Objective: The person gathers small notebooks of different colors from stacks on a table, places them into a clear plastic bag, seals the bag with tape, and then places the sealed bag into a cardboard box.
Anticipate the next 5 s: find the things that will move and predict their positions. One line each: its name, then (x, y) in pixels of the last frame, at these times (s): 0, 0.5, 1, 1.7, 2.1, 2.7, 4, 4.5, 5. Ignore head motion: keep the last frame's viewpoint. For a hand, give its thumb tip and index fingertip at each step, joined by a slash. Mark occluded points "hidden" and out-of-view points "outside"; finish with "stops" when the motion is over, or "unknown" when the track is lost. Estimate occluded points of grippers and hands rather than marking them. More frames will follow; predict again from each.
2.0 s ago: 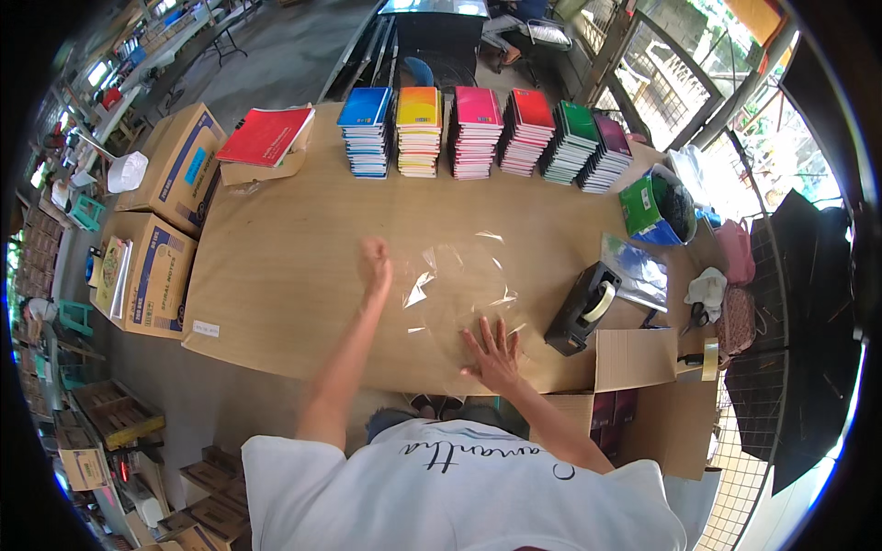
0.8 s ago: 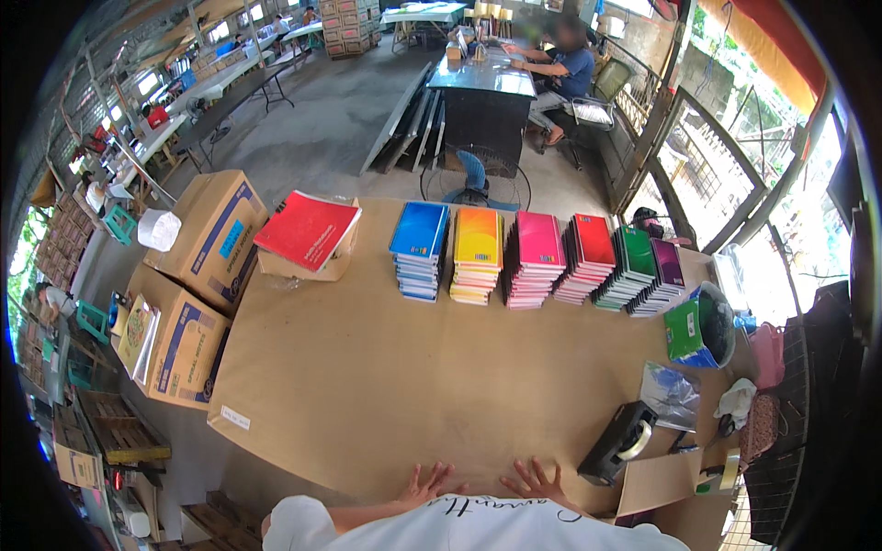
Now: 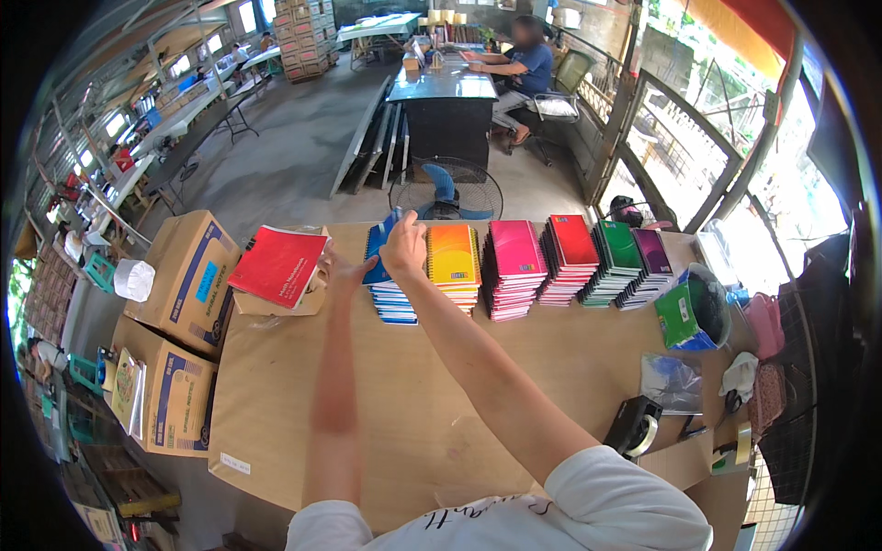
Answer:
bunch of small colored spiral notebooks: (382, 248) (442, 312) (456, 328) (460, 354) (492, 351) (499, 348) (542, 375) (543, 399) (565, 499)
left hand: (375, 260)/(326, 243) (423, 305)/(425, 294) (422, 321)/(449, 306) (434, 352)/(448, 337) (487, 358)/(489, 341) (495, 347)/(498, 337) (531, 374)/(537, 366) (525, 387)/(536, 378) (539, 512)/(560, 479)
right hand: (387, 244)/(408, 221) (532, 235)/(547, 226) (480, 264)/(498, 245) (476, 303)/(482, 278) (586, 247)/(601, 234) (588, 294)/(591, 293) (658, 261)/(671, 262) (582, 372)/(576, 353) (596, 457)/(559, 461)

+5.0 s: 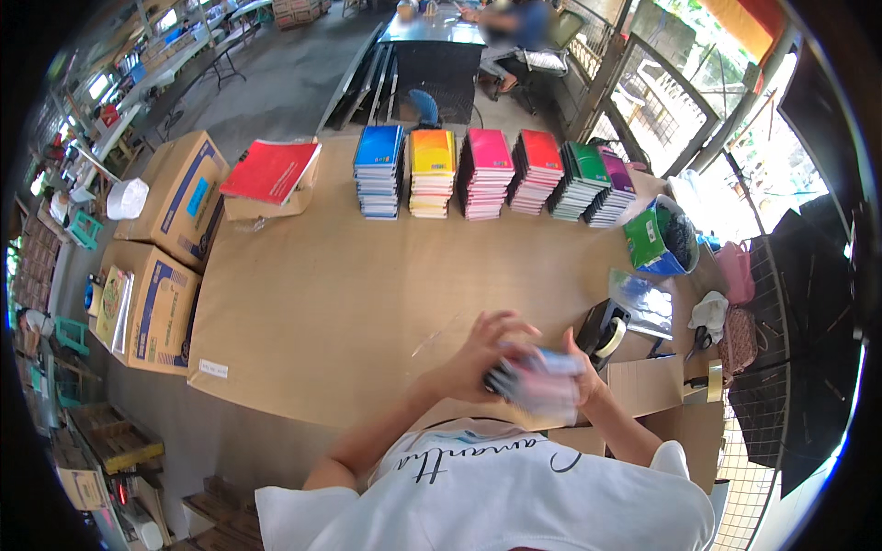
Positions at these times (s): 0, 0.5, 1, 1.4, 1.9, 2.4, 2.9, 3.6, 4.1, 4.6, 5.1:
bunch of small colored spiral notebooks: (535, 379) (507, 380) (503, 342) (474, 338) (477, 354) (474, 358) (474, 362) (482, 359) (480, 363) (473, 361) (473, 361)
left hand: (509, 388)/(527, 344) (438, 334)/(437, 311) (450, 383)/(450, 342) (474, 368)/(453, 302) (475, 380)/(459, 326) (475, 384)/(460, 337) (477, 387)/(465, 343) (456, 420)/(447, 387) (457, 420)/(446, 387) (440, 430)/(437, 409) (421, 384)/(423, 369)
right hand: (563, 341)/(527, 349) (527, 388)/(512, 371) (517, 354)/(511, 335) (473, 377)/(501, 315) (475, 383)/(501, 323) (458, 393)/(504, 323) (468, 387)/(498, 343) (458, 355)/(471, 335) (453, 362)/(469, 339) (461, 373)/(475, 336) (511, 402)/(511, 398)

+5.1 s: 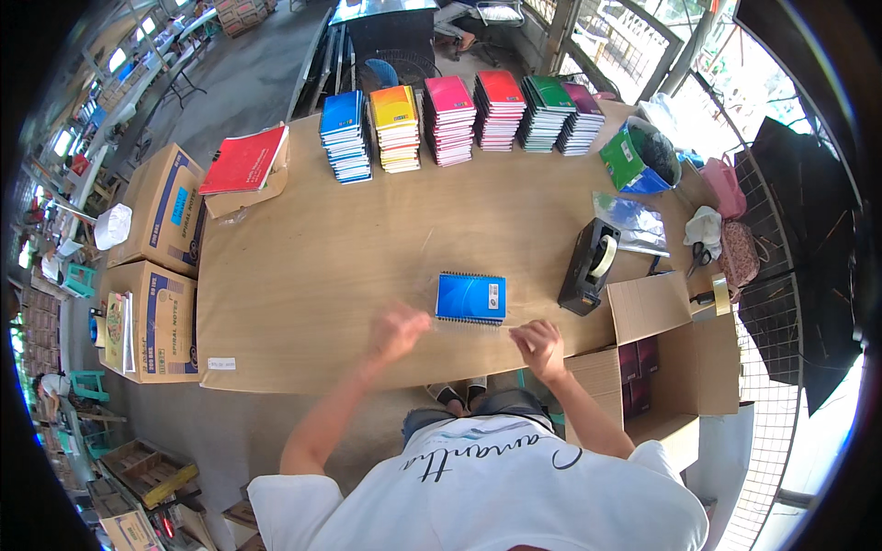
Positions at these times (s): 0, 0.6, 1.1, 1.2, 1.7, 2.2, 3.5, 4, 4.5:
left hand: (423, 330)/(422, 313) (494, 350)/(488, 317) (486, 351)/(489, 315) (486, 351)/(489, 315) (487, 347)/(483, 308) (488, 345)/(491, 304) (455, 325)/(462, 306) (462, 319)/(470, 299) (463, 317)/(470, 298)
right hand: (516, 336)/(514, 331) (534, 313)/(537, 299) (478, 270)/(485, 280) (478, 276)/(483, 278) (489, 249)/(491, 237) (481, 264)/(474, 257) (476, 319)/(472, 295) (527, 295)/(514, 280) (600, 282)/(595, 289)

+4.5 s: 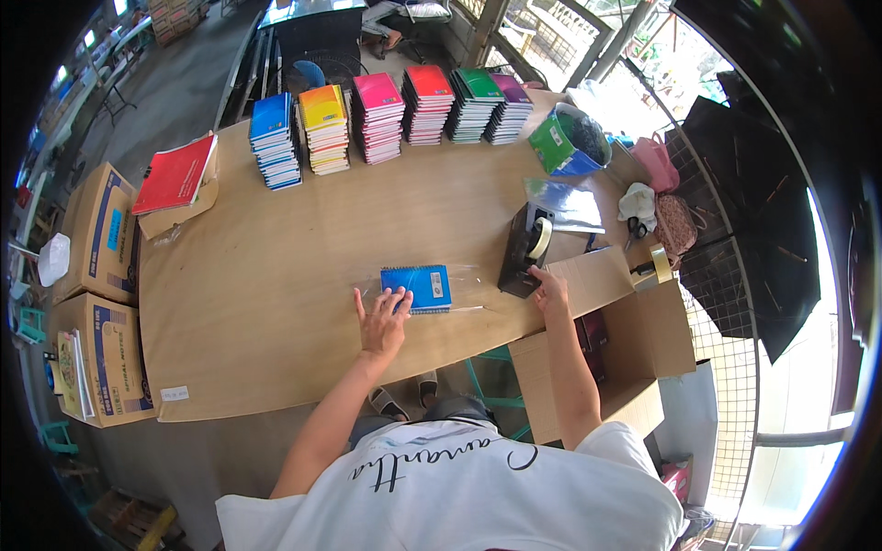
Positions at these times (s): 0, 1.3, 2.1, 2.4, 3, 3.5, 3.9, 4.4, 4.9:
left hand: (405, 313)/(409, 294) (411, 337)/(401, 326) (400, 336)/(395, 306) (379, 328)/(425, 308) (436, 332)/(436, 308) (430, 309)/(416, 277) (428, 301)/(402, 261) (423, 301)/(418, 297) (422, 301)/(416, 298)
right hand: (537, 262)/(533, 269) (412, 276)/(429, 222) (463, 296)/(449, 287) (441, 294)/(433, 290) (424, 299)/(428, 231) (428, 295)/(424, 229) (433, 301)/(427, 251) (535, 260)/(537, 257) (513, 290)/(506, 295)

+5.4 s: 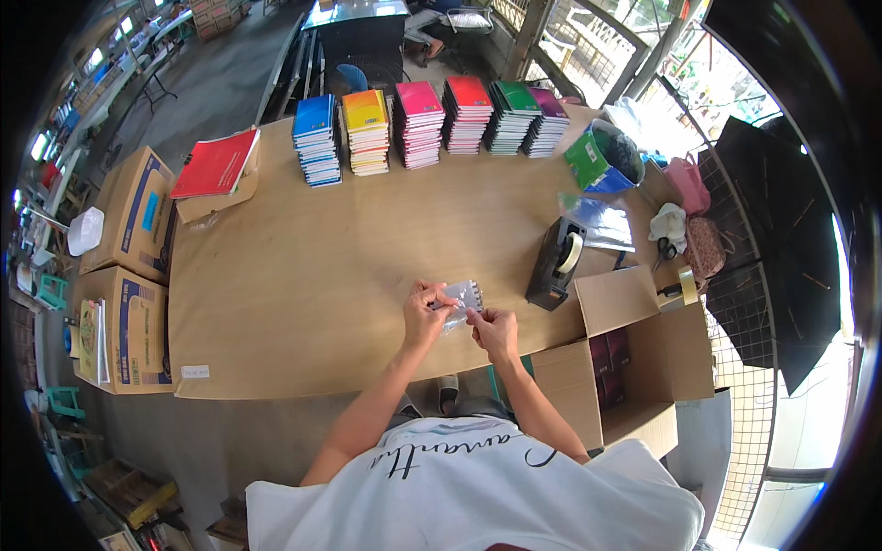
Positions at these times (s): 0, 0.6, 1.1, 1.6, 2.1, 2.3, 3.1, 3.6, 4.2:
bunch of small colored spiral notebooks: (459, 303) (455, 296) (445, 305) (445, 305) (439, 303) (444, 305) (446, 304) (447, 304) (450, 311)
clear plastic wrapping sheet: (459, 303) (455, 296) (445, 305) (445, 305) (439, 303) (444, 305) (445, 302) (447, 304) (450, 311)
left hand: (455, 308)/(451, 301) (442, 326)/(419, 276) (428, 305)/(433, 259) (450, 326)/(419, 291) (424, 348)/(448, 312) (428, 351)/(447, 318) (449, 312)/(437, 306) (452, 310)/(435, 279) (449, 312)/(446, 308)
right hand: (468, 308)/(473, 327) (457, 317)/(468, 274) (494, 301)/(493, 279) (459, 336)/(466, 278) (466, 296)/(456, 293) (444, 303)/(428, 271) (462, 257)/(487, 223) (452, 292)/(447, 277) (488, 315)/(487, 305)

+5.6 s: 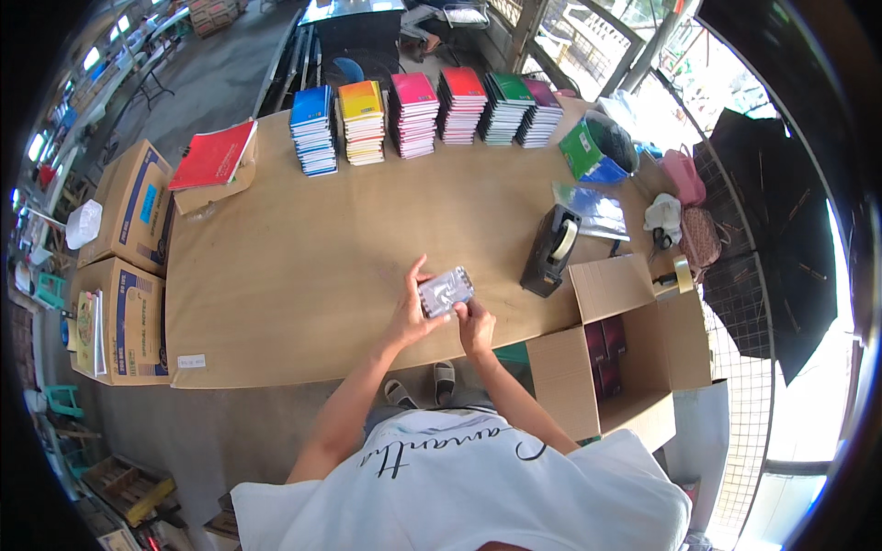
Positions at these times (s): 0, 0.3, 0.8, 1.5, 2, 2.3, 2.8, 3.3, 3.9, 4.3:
bunch of small colored spiral notebooks: (445, 292) (473, 309) (593, 384) hidden hidden hidden hidden hidden hidden hidden
clear plastic wrapping sheet: (445, 292) (473, 309) (593, 384) hidden hidden hidden hidden hidden hidden hidden
stack of clear plastic sheets: (593, 211) (593, 211) (593, 211) (593, 211) (593, 211) (593, 211) (578, 198) (580, 169) (426, 281) (411, 319)
left hand: (444, 315)/(424, 263) (467, 362)/(499, 348) (498, 351)/(512, 299) outside/(677, 524) unknown
right hand: (450, 303)/(460, 309) (501, 316)/(488, 304) (604, 387)/(608, 375) (710, 421)/(697, 393) (748, 251)/(731, 212) (609, 227)/(614, 245) (589, 217)/(610, 231) (604, 187)/(620, 142) (456, 238)/(443, 240) (416, 341)/(414, 304)

